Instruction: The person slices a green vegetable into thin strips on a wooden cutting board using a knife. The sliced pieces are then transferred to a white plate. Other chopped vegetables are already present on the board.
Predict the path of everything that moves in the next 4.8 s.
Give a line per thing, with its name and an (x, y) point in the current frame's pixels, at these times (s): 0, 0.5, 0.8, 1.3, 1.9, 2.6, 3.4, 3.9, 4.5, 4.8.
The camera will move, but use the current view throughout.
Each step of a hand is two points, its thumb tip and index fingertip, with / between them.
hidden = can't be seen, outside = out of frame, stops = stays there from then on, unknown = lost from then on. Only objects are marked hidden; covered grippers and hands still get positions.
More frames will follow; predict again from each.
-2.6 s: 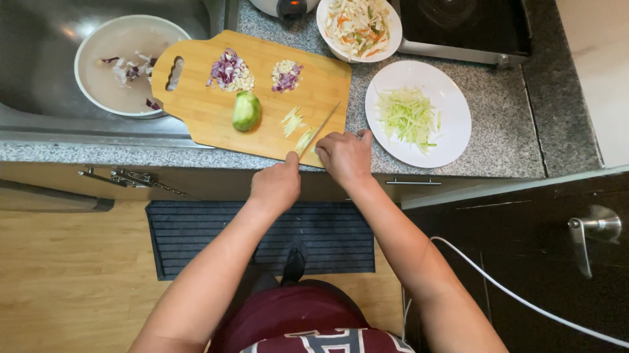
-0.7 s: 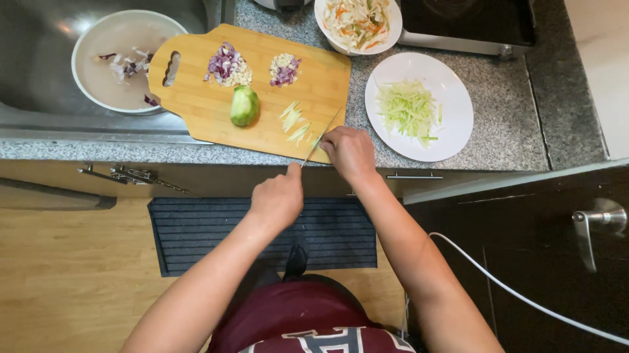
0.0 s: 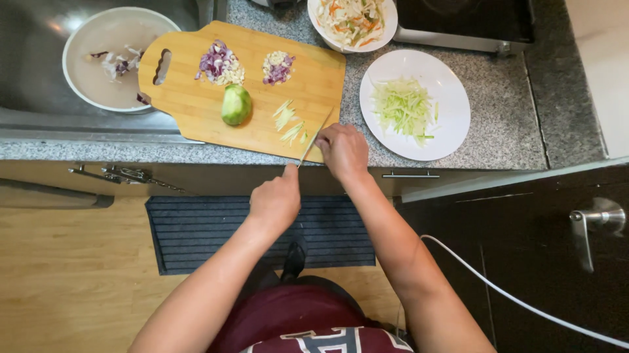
kitchen knife: (311, 144) (311, 142) (308, 142) (308, 146) (308, 145) (291, 141) (291, 147) (287, 130) (254, 156) (242, 135)
small green vegetable slice: (316, 138) (315, 137) (312, 136) (313, 137) (315, 137) (306, 137) (303, 135) (310, 135) hidden hidden
left hand: (288, 188)/(288, 181) (285, 183)/(287, 179) (289, 181)/(285, 180) (284, 184)/(279, 182) (285, 188)/(282, 183) (266, 181)/(263, 177) (266, 187)/(262, 184) (255, 170)/(256, 167) (228, 185)/(219, 173) (220, 175)/(215, 169)
right hand: (320, 145)/(320, 142) (318, 143)/(319, 141) (319, 145)/(319, 143) (318, 146)/(319, 144) (319, 146)/(319, 145) (317, 140)/(316, 139) (303, 140)/(305, 144) (322, 134)/(314, 132) (305, 141)/(280, 133) (317, 140)/(325, 113)

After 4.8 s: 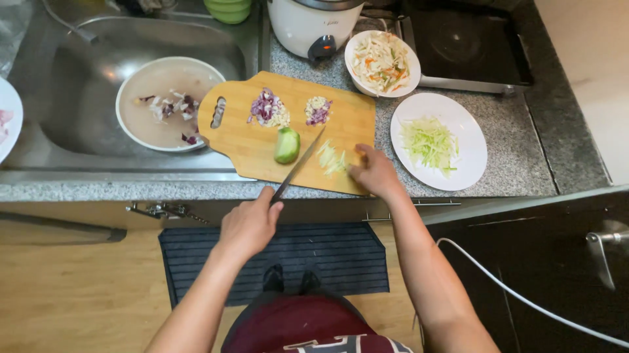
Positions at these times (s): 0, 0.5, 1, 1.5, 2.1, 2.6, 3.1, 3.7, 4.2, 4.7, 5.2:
kitchen knife: (296, 170) (296, 161) (318, 177) (345, 181) (437, 144) (323, 163) (335, 185) (443, 147) (364, 157) (341, 187) (391, 165)
bunch of thin green vegetable strips: (333, 159) (333, 159) (337, 156) (363, 163) (432, 146) stops
left hand: (278, 206)/(270, 200) (276, 194)/(277, 182) (303, 203)/(307, 185) (343, 199)/(343, 178) (421, 176)/(418, 157) (309, 193)/(309, 171) (319, 208)/(323, 190) (426, 164)/(428, 149) (348, 186)/(347, 170) (326, 210)/(329, 194) (375, 184)/(378, 169)
right hand: (351, 172)/(356, 148) (342, 183)/(359, 158) (328, 161)/(342, 148) (371, 144)/(373, 142) (444, 139)/(445, 128) (361, 189)/(357, 161) (344, 180)/(345, 161) (438, 140)/(441, 133) (397, 155)/(391, 145) (354, 181)/(349, 162) (390, 153)/(390, 148)

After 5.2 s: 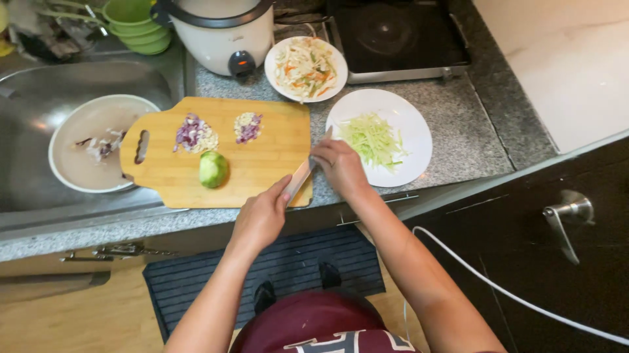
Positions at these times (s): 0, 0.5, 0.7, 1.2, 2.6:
kitchen knife: (302, 174) (334, 150) (347, 149) (364, 138) (299, 159)
bunch of thin green vegetable strips: (371, 138) (368, 144) (366, 145) (387, 143) (360, 148)
left hand: (285, 197)/(292, 179) (315, 181)/(317, 164) (333, 182)/(334, 165) (351, 171)/(350, 153) (288, 186)/(293, 172)
right hand: (314, 159)/(312, 153) (384, 145)/(385, 119) (375, 153)/(370, 125) (418, 131)/(403, 120) (368, 151)/(359, 134)

